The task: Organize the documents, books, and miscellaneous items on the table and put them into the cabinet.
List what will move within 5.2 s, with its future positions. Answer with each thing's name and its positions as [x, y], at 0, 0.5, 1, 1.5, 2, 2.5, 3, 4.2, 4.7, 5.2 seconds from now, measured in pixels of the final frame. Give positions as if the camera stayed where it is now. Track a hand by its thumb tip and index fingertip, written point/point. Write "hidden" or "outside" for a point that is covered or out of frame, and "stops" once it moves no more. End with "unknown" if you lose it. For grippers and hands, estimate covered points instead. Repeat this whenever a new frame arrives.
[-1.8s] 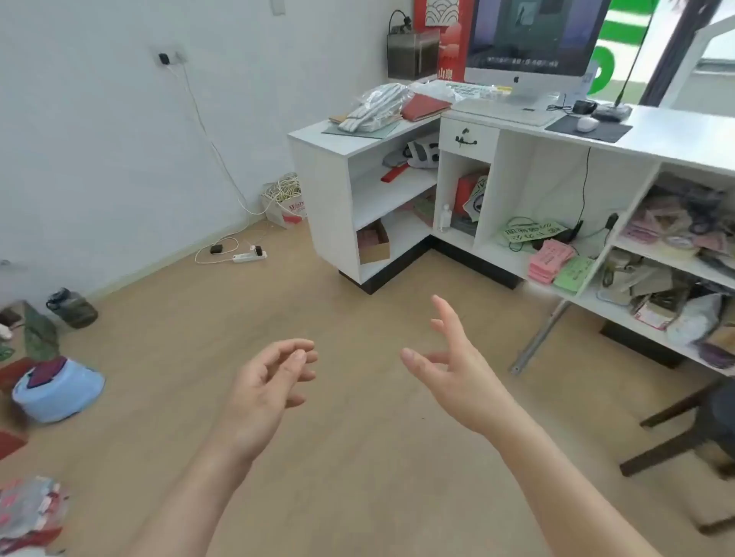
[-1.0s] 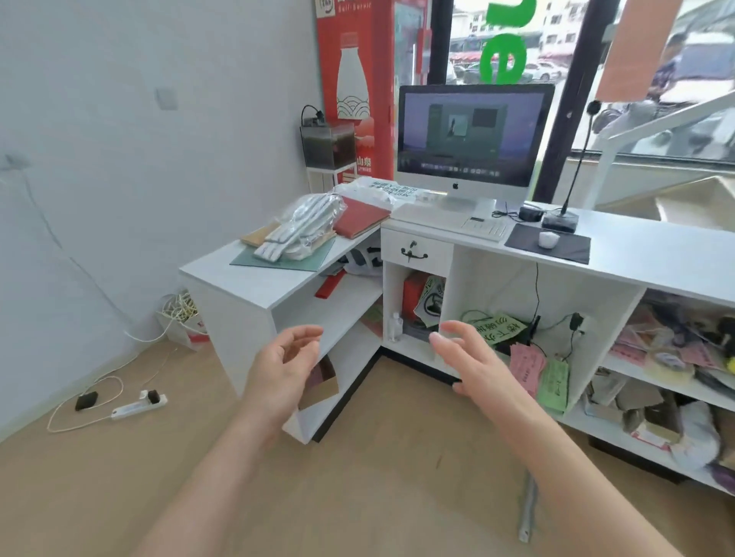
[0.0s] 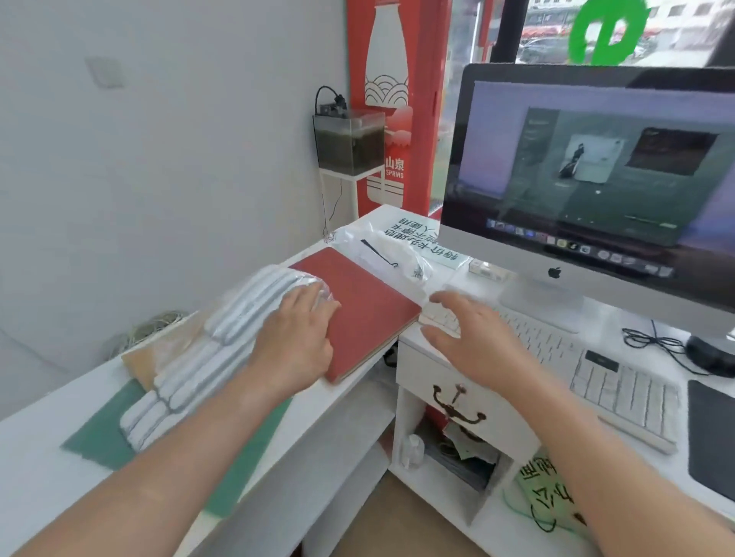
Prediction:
bagged white mop pads with gray stripes: [218, 350] [218, 350] [218, 350] [218, 341] [194, 387] [210, 387] [95, 502] [64, 480] stops
white printed document with red stamp: [377, 266] [377, 266] [389, 275] [356, 178] [343, 283] [343, 255] stops
brown paper envelope: [161, 354] [161, 354] [161, 354] [161, 354] [161, 354] [161, 354] [161, 354] [326, 289] [328, 295] [306, 240]
green A4 drawing pad: [172, 448] [172, 448] [172, 448] [172, 448] [172, 448] [172, 448] [172, 448] [211, 392] [233, 424] [273, 291]
left hand: [322, 335]/[335, 303] [362, 278]/[355, 263] [358, 270]/[373, 269] [328, 300]/[308, 251] [239, 282]/[216, 269] [206, 356]/[155, 361] [66, 454]/[3, 462] [275, 380]/[238, 364] [288, 443]/[265, 408] [256, 369]/[258, 347]
right hand: [422, 323]/[427, 290] [381, 263]/[382, 246] [392, 254]/[389, 256] [380, 160]/[372, 155] [360, 248]/[353, 247] [241, 313]/[261, 305] [124, 400]/[111, 372] [333, 254]/[322, 245] [298, 335]/[288, 328] [326, 284]/[312, 270]

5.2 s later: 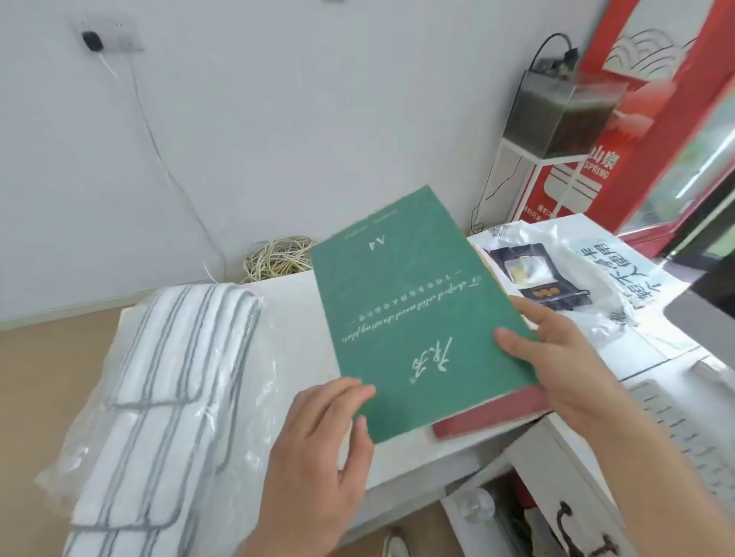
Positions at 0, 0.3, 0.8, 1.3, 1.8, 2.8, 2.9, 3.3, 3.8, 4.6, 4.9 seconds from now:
dark red folder: [491, 416] [491, 416] [491, 416] [491, 416] [491, 416] [472, 401] [473, 400] [472, 403] [540, 364] stops
brown paper envelope: [482, 260] [482, 260] [482, 260] [482, 260] [482, 260] [388, 274] [387, 273] [386, 280] [384, 287] stops
green A4 drawing pad: [419, 312] [472, 314] [457, 334] [456, 333] [456, 333] [472, 392] [472, 391] [470, 401] [495, 374] stops
cream notebook with blue wave pattern: [375, 338] [375, 338] [371, 329] [379, 316] [441, 310] [448, 303] [448, 302] [452, 310] [461, 294] stops
white plastic bag with dark pouch: [549, 281] [549, 281] [549, 281] [549, 281] [549, 281] [549, 281] [549, 281] [549, 281] [549, 281] [553, 283] [570, 273]
left hand: [364, 421]/[375, 387] [371, 370]/[348, 354] [375, 342]/[343, 343] [366, 301]/[355, 308] [403, 315]/[386, 317] [398, 318]/[396, 314] [396, 318]/[388, 305] [394, 324]/[385, 327] [435, 340]/[402, 305] [535, 275]/[509, 261] [554, 245]/[566, 222]
right hand: [494, 333]/[482, 304] [535, 341]/[526, 323] [492, 328]/[524, 315] [491, 328]/[524, 316] [527, 305]/[531, 318] [505, 328]/[499, 326] [513, 331]/[500, 328] [515, 335]/[508, 336] [528, 319]/[521, 305] [563, 305]/[585, 304] [584, 282]/[598, 285]

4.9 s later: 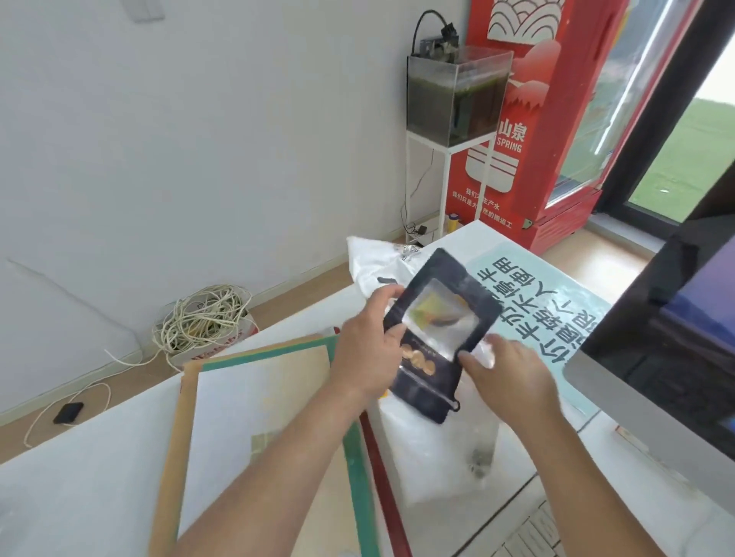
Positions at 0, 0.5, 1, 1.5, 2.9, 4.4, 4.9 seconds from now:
dark red folder: [385, 494] [385, 494] [385, 494] [385, 494] outside hidden outside
brown paper envelope: [175, 454] [175, 454] [175, 454] [175, 454] outside outside outside
green A4 drawing pad: [358, 477] [358, 477] [358, 477] [358, 477] outside outside outside
cream notebook with blue wave pattern: [253, 436] [253, 436] [253, 436] hidden outside outside outside
white plastic bag with dark pouch: [434, 350] [236, 506] [255, 498] [252, 463] outside outside outside
left hand: [399, 325]/[407, 289] [184, 472]/[172, 491] [218, 491]/[176, 437] [242, 554]/[186, 475] [199, 478]/[201, 413] outside outside
right hand: [461, 350]/[485, 340] [326, 454]/[349, 403] [350, 409]/[379, 353] [294, 494]/[324, 424] outside outside outside

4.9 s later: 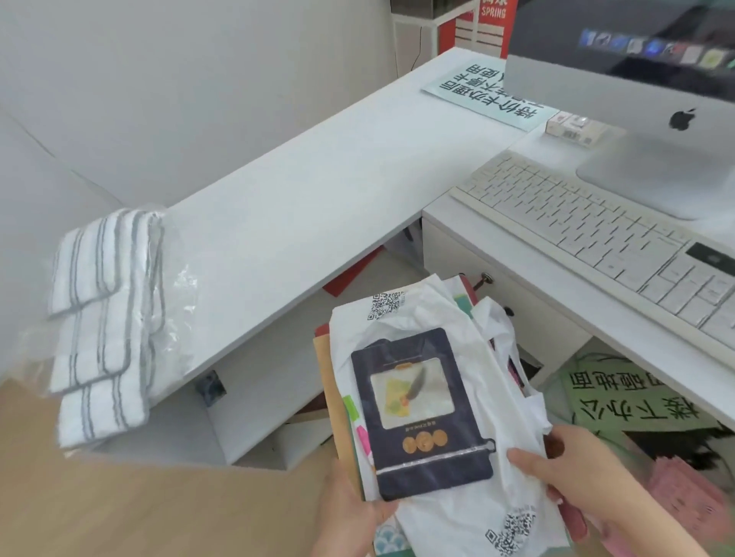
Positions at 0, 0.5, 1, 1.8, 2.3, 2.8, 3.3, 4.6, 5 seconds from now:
bagged white mop pads with gray stripes: [109, 322] [109, 322] [109, 322] [109, 322] [109, 322] [109, 322] [109, 322] [125, 326] [134, 319]
dark red folder: [465, 293] [372, 424] [331, 395] [345, 346] [374, 313] [344, 341] stops
brown paper envelope: [335, 408] [296, 355] [294, 337] [289, 319] [293, 319] [294, 342] stops
green A4 drawing pad: [462, 304] [335, 429] [328, 385] [319, 355] [377, 308] [325, 346] stops
cream notebook with blue wave pattern: [388, 534] [325, 411] [317, 369] [310, 342] [303, 323] [312, 335] stops
white plastic bag with dark pouch: [434, 419] [352, 347] [337, 326] [327, 302] [330, 294] [335, 311] stops
left hand: [416, 503]/[389, 449] [334, 393]/[322, 384] [319, 375]/[308, 369] [322, 366]/[303, 352] [331, 353]/[340, 318] [339, 350]/[367, 336] [10, 385]/[33, 350] [68, 357]/[24, 332] [87, 333]/[78, 323]
right hand: [507, 459]/[527, 465] [389, 346]/[404, 349] [377, 313]/[391, 313] [364, 320]/[378, 294] [361, 340]/[350, 316] [366, 321]/[360, 307] [78, 357]/[117, 316] [47, 337]/[125, 304] [44, 328]/[136, 291]

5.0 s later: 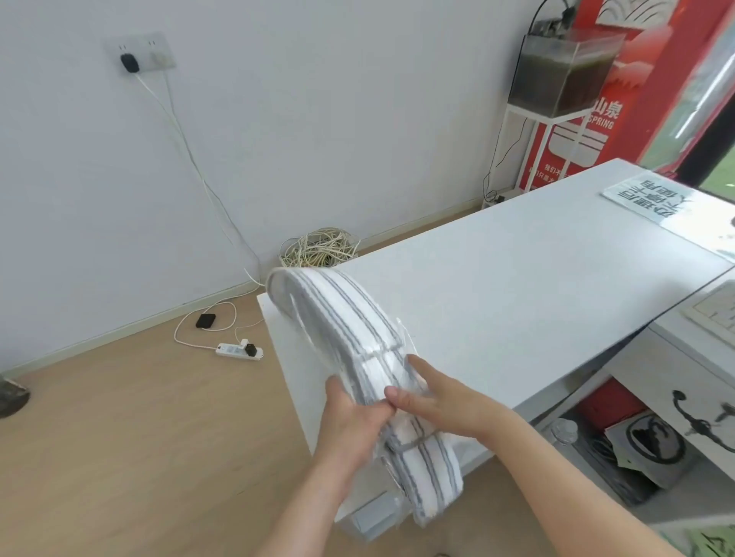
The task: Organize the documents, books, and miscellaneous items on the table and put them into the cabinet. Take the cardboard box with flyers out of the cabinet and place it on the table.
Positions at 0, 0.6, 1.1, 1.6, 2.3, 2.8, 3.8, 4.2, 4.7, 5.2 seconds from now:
bagged white mop pads with gray stripes: [373, 373] [649, 391] [715, 550] [519, 530] [386, 464] [382, 460] [371, 444] stops
open brown cardboard box: [427, 477] [427, 477] [427, 477] [427, 477] [427, 477] [427, 477] [427, 477] [434, 477] [497, 538] outside
stack of pink and green flyers: hidden hidden hidden hidden hidden hidden [429, 471] [441, 473] [502, 541] outside
left hand: [396, 397]/[366, 377] [698, 532]/[669, 425] outside [519, 552]/[513, 512] [374, 464]/[354, 435] [394, 501]/[389, 450] [447, 527]/[444, 496] [449, 502]/[449, 500] outside/[450, 522] outside
right hand: [384, 389]/[406, 352] [637, 414]/[622, 399] outside outside/[509, 552] [416, 468]/[409, 444] [413, 473]/[401, 456] [489, 529]/[490, 500] [465, 496]/[465, 487] outside outside

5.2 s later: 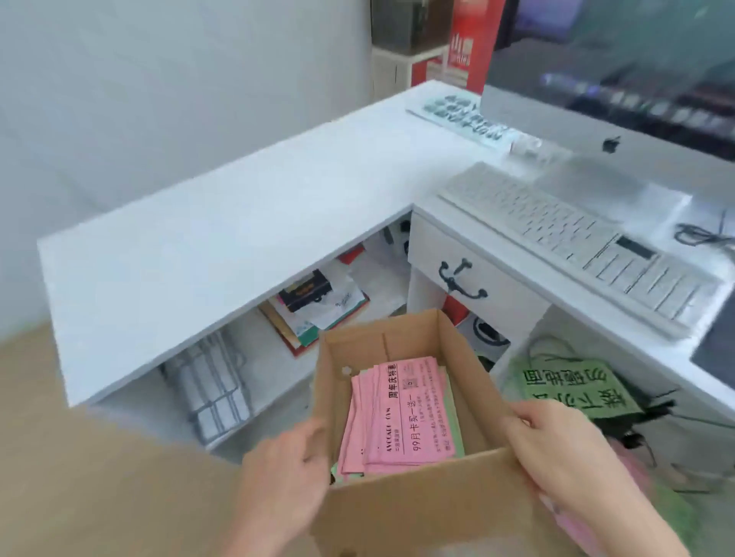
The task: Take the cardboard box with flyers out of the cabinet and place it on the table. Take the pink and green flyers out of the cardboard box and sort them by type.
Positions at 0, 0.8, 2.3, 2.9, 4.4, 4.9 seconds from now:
open brown cardboard box: [413, 431] [334, 202] [380, 90] [385, 109] stops
stack of pink and green flyers: [399, 419] [329, 194] [379, 85] [387, 113] outside [294, 174]
left hand: [312, 447]/[337, 405] [271, 213]/[273, 198] [311, 94]/[324, 84] [361, 140]/[387, 112] [321, 11]/outside [273, 218]/[285, 193]
right hand: [516, 424]/[533, 452] [426, 223]/[412, 232] [423, 138]/[422, 129] [391, 141]/[392, 113] [398, 13]/outside [317, 221]/[319, 196]

